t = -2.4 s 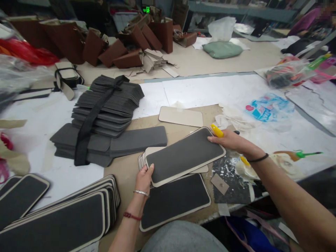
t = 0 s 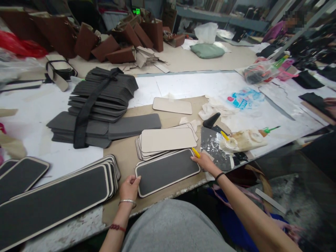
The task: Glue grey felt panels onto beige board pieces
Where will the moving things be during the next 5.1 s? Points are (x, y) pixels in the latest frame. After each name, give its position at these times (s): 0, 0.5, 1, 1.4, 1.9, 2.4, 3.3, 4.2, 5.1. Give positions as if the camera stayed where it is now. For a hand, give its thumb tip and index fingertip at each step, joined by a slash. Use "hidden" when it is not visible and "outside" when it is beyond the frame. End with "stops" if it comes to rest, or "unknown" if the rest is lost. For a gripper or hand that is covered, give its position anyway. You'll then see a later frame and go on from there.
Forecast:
grey felt panel on beige board: (167, 172) (169, 171) (168, 170) (167, 172) (168, 171) (170, 169) (165, 175) (161, 179) (162, 179)
stack of felt-covered boards: (167, 174) (167, 174) (167, 174) (167, 174) (168, 172) (170, 172) (165, 177) (162, 182) (163, 182)
yellow-handled glue brush: (196, 153) (196, 152) (195, 152) (194, 152) (194, 152) (195, 151) (193, 152) (186, 152) (184, 154)
right hand: (192, 158)/(193, 160) (192, 157)/(195, 160) (191, 157)/(195, 161) (191, 157)/(194, 159) (192, 157)/(193, 157) (191, 156)/(194, 154) (193, 156)/(194, 156) (182, 159)/(185, 156) (183, 159)/(184, 155)

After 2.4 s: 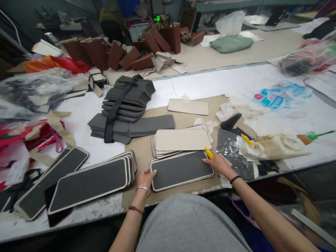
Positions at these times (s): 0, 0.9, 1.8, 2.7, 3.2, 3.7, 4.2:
grey felt panel on beige board: (182, 170) (177, 175) (172, 178) stops
stack of felt-covered boards: (182, 172) (177, 177) (173, 181) stops
yellow-handled glue brush: (209, 154) (207, 155) (199, 154) (196, 156) (197, 155) (197, 155) (199, 154)
left hand: (156, 171)/(152, 170) (156, 176)/(154, 175) (150, 182)/(148, 181) stops
right hand: (204, 159)/(207, 157) (206, 159)/(208, 159) (195, 161)/(197, 158) (195, 161)/(196, 157) (195, 161)/(194, 155) (195, 160)/(193, 153) (195, 160)/(197, 155)

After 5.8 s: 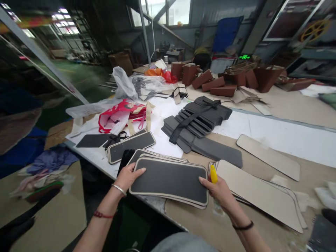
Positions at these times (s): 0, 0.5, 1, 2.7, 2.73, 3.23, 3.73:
grey felt panel on beige board: (169, 180) (153, 173) (157, 165) stops
stack of felt-covered boards: (169, 184) (153, 177) (158, 168) stops
yellow-handled glue brush: (214, 176) (193, 168) (297, 217) (293, 204) (291, 205) outside outside
stack of beige boards: (256, 193) (256, 193) (245, 188) (238, 188) (238, 189) (245, 194) (252, 196)
small crumpled cream rag: (293, 192) (293, 192) (293, 192) (293, 192) (293, 192) (300, 200) (288, 184)
left hand: (148, 170)/(146, 167) (139, 158)/(136, 159) (195, 178)/(190, 171) (217, 178)/(206, 173) (217, 178)/(206, 174) (222, 185)/(212, 175) (222, 201)/(223, 191)
right hand: (202, 178)/(211, 183) (184, 171)/(188, 172) (288, 213)/(293, 220) (283, 205)/(287, 207) (283, 206)/(286, 208) outside/(319, 212) outside

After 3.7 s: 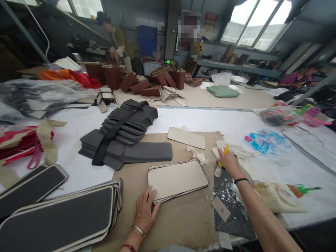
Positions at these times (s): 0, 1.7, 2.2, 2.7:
yellow-handled glue brush: (224, 155) (264, 196) (266, 192) (261, 193)
right hand: (218, 152)/(218, 153) (260, 191)/(251, 190) (261, 192)/(258, 191) (258, 195)/(254, 194)

